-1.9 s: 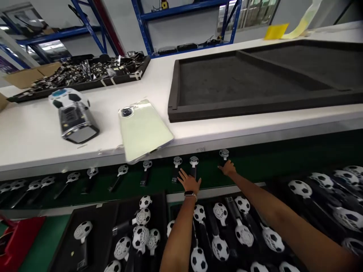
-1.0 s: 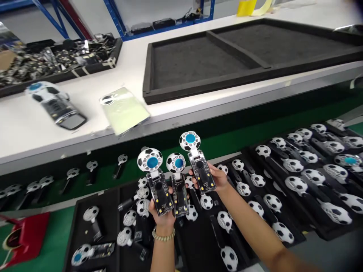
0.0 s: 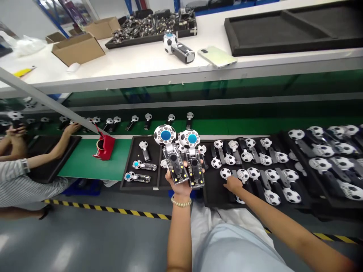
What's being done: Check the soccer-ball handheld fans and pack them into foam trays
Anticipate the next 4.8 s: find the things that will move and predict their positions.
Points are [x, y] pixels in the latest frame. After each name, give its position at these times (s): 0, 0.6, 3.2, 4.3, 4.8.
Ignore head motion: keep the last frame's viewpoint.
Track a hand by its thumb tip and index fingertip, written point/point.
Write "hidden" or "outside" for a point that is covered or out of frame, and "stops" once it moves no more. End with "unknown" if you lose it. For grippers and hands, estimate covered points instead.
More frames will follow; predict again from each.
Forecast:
soccer-ball handheld fan: [171, 153] [194, 160] [210, 180] [202, 177] [202, 177]
soccer-ball handheld fan: [193, 157] [212, 169] [221, 196] [210, 188] [210, 188]
black foam tray of fans: [250, 171] [250, 171] [250, 171] [241, 170] [243, 174]
left hand: [167, 168]/[187, 165] [215, 182]/[213, 167] [214, 187]/[206, 180] [202, 171]/[200, 178] [201, 168]/[198, 165]
right hand: [221, 183]/[222, 178] [205, 159]/[199, 163] [217, 185]/[220, 181] [311, 190]/[300, 194] [297, 193]/[292, 195]

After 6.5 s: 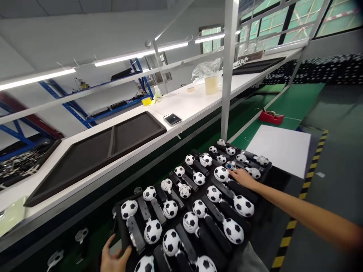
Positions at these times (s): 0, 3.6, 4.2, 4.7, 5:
black foam tray of fans: [190, 223] [175, 191] stops
black foam tray with divider: hidden [153, 247] [157, 262] stops
soccer-ball handheld fan: [133, 206] [133, 206] [160, 194] [156, 196] [148, 201]
soccer-ball handheld fan: [72, 255] [72, 255] [143, 212] [136, 218] [130, 222]
soccer-ball handheld fan: [109, 227] [109, 227] [109, 227] [130, 217] [144, 209]
left hand: [132, 240]/[116, 236] [111, 270]/[110, 270] [134, 208]/[133, 209] unknown
right hand: [227, 170]/[234, 181] [156, 193]/[164, 185] [150, 198]/[148, 197] [146, 192]/[137, 198] [138, 197]/[130, 204]

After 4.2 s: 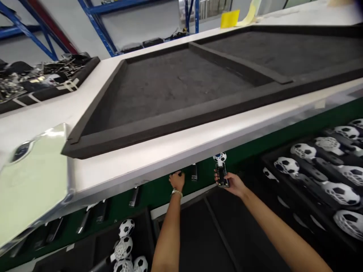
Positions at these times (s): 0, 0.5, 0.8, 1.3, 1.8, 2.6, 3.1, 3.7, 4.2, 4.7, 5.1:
soccer-ball handheld fan: [221, 169] [241, 175] [244, 185] [263, 192] [275, 190] [252, 191] [255, 191] stops
soccer-ball handheld fan: [178, 175] [184, 181] [192, 190] [216, 214] [235, 257] [244, 257] outside outside outside [219, 255] [212, 260]
soccer-ball handheld fan: [195, 172] [204, 178] [217, 185] [241, 211] [275, 246] [285, 251] outside [275, 229] [294, 258] [249, 209] [263, 218]
right hand: [223, 175]/[216, 171] [243, 171]/[230, 177] [250, 181]/[234, 188] [277, 192]/[255, 194] [287, 242]/[287, 184] [260, 207]/[262, 198] [259, 204]/[268, 193] [261, 200]/[256, 203] [273, 218]/[256, 221] [249, 214]/[242, 205] [255, 212]/[250, 219]

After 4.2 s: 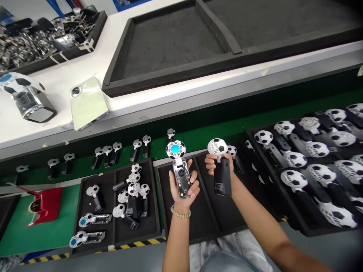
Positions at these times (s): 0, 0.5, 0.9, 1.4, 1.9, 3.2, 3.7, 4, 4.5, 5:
soccer-ball handheld fan: [179, 168] [184, 166] [179, 165] [170, 167] [207, 161] [216, 160] [216, 160] [216, 160] [219, 160] [219, 164]
soccer-ball handheld fan: [221, 166] [220, 163] [230, 171] stops
soccer-ball handheld fan: [170, 136] [170, 136] [170, 136] [170, 136] [170, 136] [166, 148] [165, 158] [186, 162] [208, 186] [208, 186]
soccer-ball handheld fan: hidden hidden hidden hidden hidden [133, 190] [146, 166] [156, 167] [172, 176] [167, 181]
left hand: [171, 171]/[191, 162] [179, 167]/[192, 160] [172, 167]/[185, 157] [166, 169]/[179, 157] [187, 185]/[181, 175] [132, 196]/[140, 191] [145, 173]/[160, 158] [152, 176]/[169, 159] [176, 177]/[176, 172] [167, 184]/[168, 174]
right hand: [222, 155]/[214, 159] [221, 167]/[218, 161] [227, 168]/[222, 172] [205, 167]/[200, 162] [204, 163]/[208, 161] [178, 149]/[175, 148] [182, 152]/[171, 156] [194, 164]/[189, 158] [220, 180]/[215, 174] unknown

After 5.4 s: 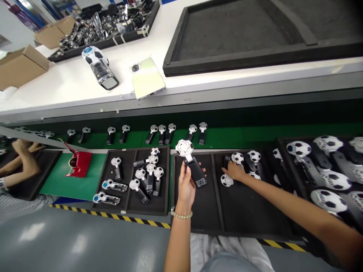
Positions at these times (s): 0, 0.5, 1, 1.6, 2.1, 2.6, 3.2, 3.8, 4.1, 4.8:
soccer-ball handheld fan: [190, 162] [189, 160] [216, 174] [219, 166] stops
soccer-ball handheld fan: hidden [148, 175] [148, 175] [143, 176] [129, 186] [99, 176] [145, 165] [154, 169] [166, 163] [190, 163]
soccer-ball handheld fan: [158, 181] [158, 181] [158, 181] [158, 181] [157, 179] [159, 178] [191, 165] [203, 161] [194, 162] [208, 161]
left hand: [189, 167]/[188, 158] [191, 167]/[189, 158] [224, 182]/[218, 175] [154, 182]/[148, 179] [136, 188]/[145, 190] [131, 182]/[138, 178] [161, 174]/[169, 170] [178, 176]/[178, 173] [171, 166]/[179, 169] [203, 171]/[198, 168]
right hand: [224, 168]/[228, 162] [226, 169]/[231, 162] [212, 167]/[213, 168] [214, 165]/[220, 156] [153, 188]/[159, 183] [161, 185]/[160, 181] [191, 160]/[185, 160] [199, 160]/[200, 161] [193, 159]/[193, 160] [207, 159]/[213, 159]

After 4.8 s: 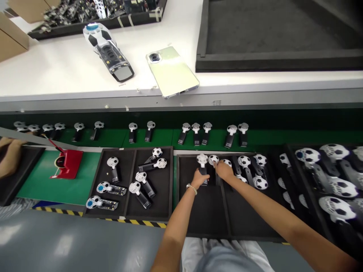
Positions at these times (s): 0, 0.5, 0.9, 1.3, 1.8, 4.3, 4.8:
soccer-ball handheld fan: [154, 165] [154, 165] [154, 165] [154, 165] [154, 156] hidden [173, 159]
soccer-ball handheld fan: [230, 135] [230, 135] [230, 135] [230, 135] [230, 135] [260, 122] hidden
soccer-ball handheld fan: [243, 134] [243, 134] [243, 134] [243, 134] [243, 134] [258, 130] [277, 207]
left hand: [211, 175]/[205, 171] [210, 180]/[209, 176] [189, 169]/[185, 161] [152, 169]/[151, 161] [160, 163]/[157, 158] [238, 121]/[239, 125] unknown
right hand: [214, 162]/[220, 161] [201, 167]/[200, 155] [200, 168]/[192, 166] [203, 188]/[195, 188] unknown

